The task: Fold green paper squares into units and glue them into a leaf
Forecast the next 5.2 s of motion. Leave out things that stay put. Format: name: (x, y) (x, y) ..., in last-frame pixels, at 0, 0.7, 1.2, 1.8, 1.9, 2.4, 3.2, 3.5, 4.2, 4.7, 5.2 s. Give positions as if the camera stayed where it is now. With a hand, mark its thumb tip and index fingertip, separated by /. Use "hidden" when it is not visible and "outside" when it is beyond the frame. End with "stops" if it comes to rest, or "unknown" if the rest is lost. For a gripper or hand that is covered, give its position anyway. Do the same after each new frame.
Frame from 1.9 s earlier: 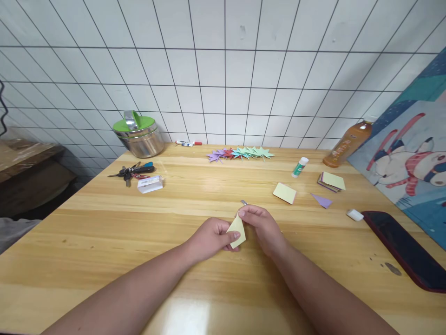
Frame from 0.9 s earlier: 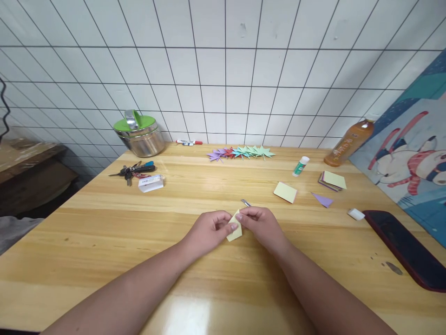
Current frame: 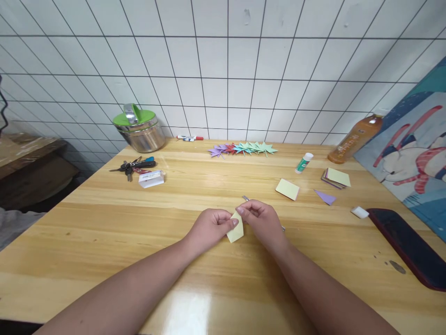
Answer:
pale yellow-green folded paper: (236, 228) (237, 228) (234, 230) (235, 233) (236, 235) (237, 233) (232, 225) (233, 226) (229, 220) (232, 210) (231, 210)
left hand: (239, 220)/(234, 233) (241, 222)/(238, 231) (239, 222)/(233, 233) (241, 225)/(227, 235) (241, 226)/(223, 234) (241, 229)/(224, 235) (234, 212)/(228, 220) (233, 212)/(228, 220) (227, 203)/(225, 213) (233, 208)/(234, 212) (234, 209)/(233, 217)
right hand: (237, 208)/(237, 212) (238, 209)/(238, 211) (235, 213)/(231, 211) (238, 213)/(238, 218) (238, 212)/(240, 220) (238, 211)/(237, 215) (235, 216)/(234, 222) (234, 216)/(237, 223) (235, 215)/(236, 223) (240, 211)/(242, 217) (239, 210)/(240, 216)

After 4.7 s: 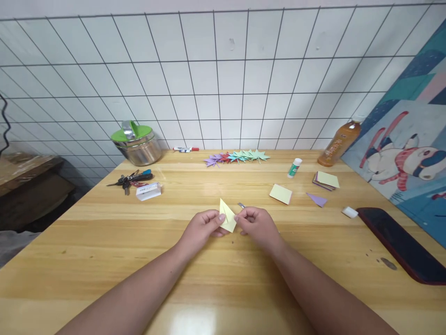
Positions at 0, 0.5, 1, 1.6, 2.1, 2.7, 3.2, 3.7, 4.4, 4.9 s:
pale yellow-green folded paper: (227, 217) (226, 217) (225, 218) (229, 220) (231, 223) (232, 224) (235, 236) (234, 236) (243, 222) (228, 228)
left hand: (228, 215)/(230, 219) (229, 216)/(228, 224) (228, 216)/(227, 224) (230, 218)/(230, 227) (232, 221)/(233, 231) (233, 225)/(233, 236) (237, 232)/(236, 244) (233, 224)/(232, 234) (232, 228)/(231, 239) (232, 226)/(230, 233)
right hand: (234, 217)/(237, 224) (234, 217)/(236, 223) (234, 227)/(226, 223) (236, 218)/(232, 212) (234, 219)/(236, 225) (232, 218)/(233, 223) (233, 215)/(237, 220) (232, 215)/(239, 222) (245, 205)/(250, 213) (229, 221)/(228, 217)

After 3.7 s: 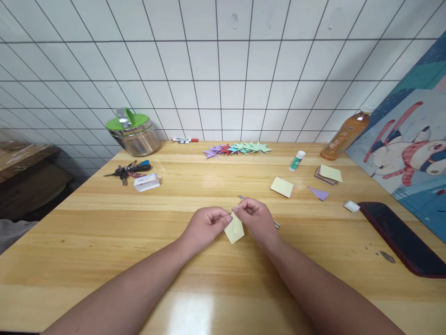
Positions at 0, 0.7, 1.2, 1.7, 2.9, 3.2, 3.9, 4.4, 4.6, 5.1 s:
pale yellow-green folded paper: (234, 228) (243, 215) (228, 220) (225, 212) (228, 203) (227, 202) (224, 205) (223, 209) (228, 204) (233, 208)
left hand: (233, 216)/(231, 226) (232, 221)/(231, 232) (232, 218)/(230, 225) (230, 214)/(227, 219) (231, 216)/(232, 219) (228, 212)/(229, 217) (230, 213)/(230, 217) (230, 214)/(229, 215) (230, 215)/(229, 221) (229, 213)/(230, 223)
right hand: (233, 208)/(239, 214) (245, 197)/(251, 206) (229, 213)/(228, 210) (231, 213)/(233, 216) (232, 212)/(235, 213) (229, 213)/(230, 203) (232, 210)/(232, 215) (231, 210)/(236, 217) (235, 206)/(239, 213) (229, 215)/(233, 217)

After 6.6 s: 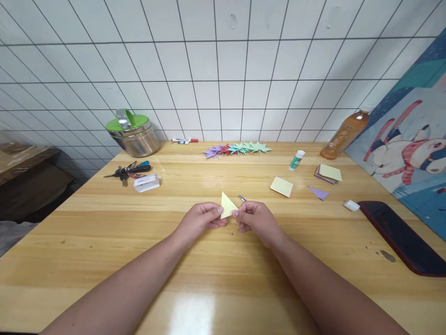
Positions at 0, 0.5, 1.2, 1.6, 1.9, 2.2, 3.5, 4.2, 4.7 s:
left hand: (224, 208)/(226, 215) (225, 207)/(226, 212) (225, 212)/(224, 221) (227, 216)/(233, 214) (226, 219)/(231, 214) (222, 218)/(229, 216) (223, 211)/(228, 212) (228, 216)/(224, 218) (229, 217)/(227, 216)
right hand: (231, 213)/(237, 216) (236, 211)/(228, 219) (237, 214)/(227, 199) (234, 221)/(223, 199) (235, 221)/(223, 198) (233, 223)/(222, 199) (230, 215)/(235, 215) (232, 214)/(233, 210) (233, 209)/(235, 214)

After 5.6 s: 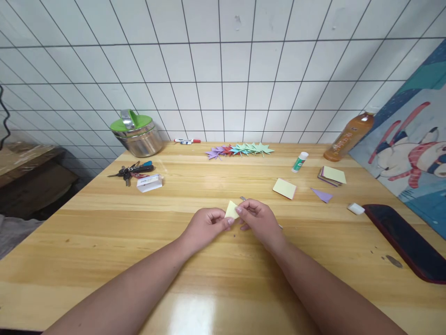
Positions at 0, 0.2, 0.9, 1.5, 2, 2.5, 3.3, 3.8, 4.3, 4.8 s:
pale yellow-green folded paper: (232, 210) (232, 221) (235, 223) (234, 225) (232, 229) (231, 228) (231, 226) (232, 229) (235, 230) (234, 225)
left hand: (234, 220)/(227, 231) (235, 222)/(224, 230) (232, 219)/(232, 223) (231, 217)/(233, 222) (230, 218)/(231, 223) (231, 216)/(230, 221) (230, 218)/(231, 222) (231, 220)/(232, 225) stops
right hand: (236, 208)/(239, 214) (235, 214)/(238, 219) (234, 216)/(237, 218) (234, 216)/(231, 217) (240, 222)/(231, 226) (238, 223)/(230, 222) (233, 217)/(233, 221) (235, 221)/(234, 224) (234, 221)/(234, 226) (235, 217)/(234, 221)

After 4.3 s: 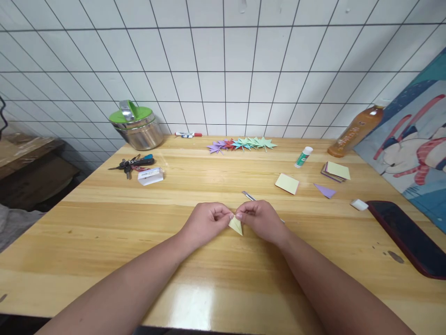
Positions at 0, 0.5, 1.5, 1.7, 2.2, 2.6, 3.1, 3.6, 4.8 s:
pale yellow-green folded paper: (236, 224) (236, 219) (236, 220) (236, 215) (232, 206) (232, 200) (234, 199) (234, 200) (232, 204)
left hand: (232, 216)/(233, 221) (231, 213)/(230, 219) (235, 221)/(234, 227) (234, 216)/(232, 224) (230, 209)/(227, 215) (233, 209)/(233, 215) (236, 210)/(234, 219) (233, 210)/(232, 217) (231, 209)/(231, 211)
right hand: (236, 215)/(236, 220) (237, 211)/(236, 215) (238, 214)/(237, 218) (239, 211)/(237, 200) (237, 218)/(229, 217) (234, 208)/(235, 211) (238, 207)/(237, 211) stops

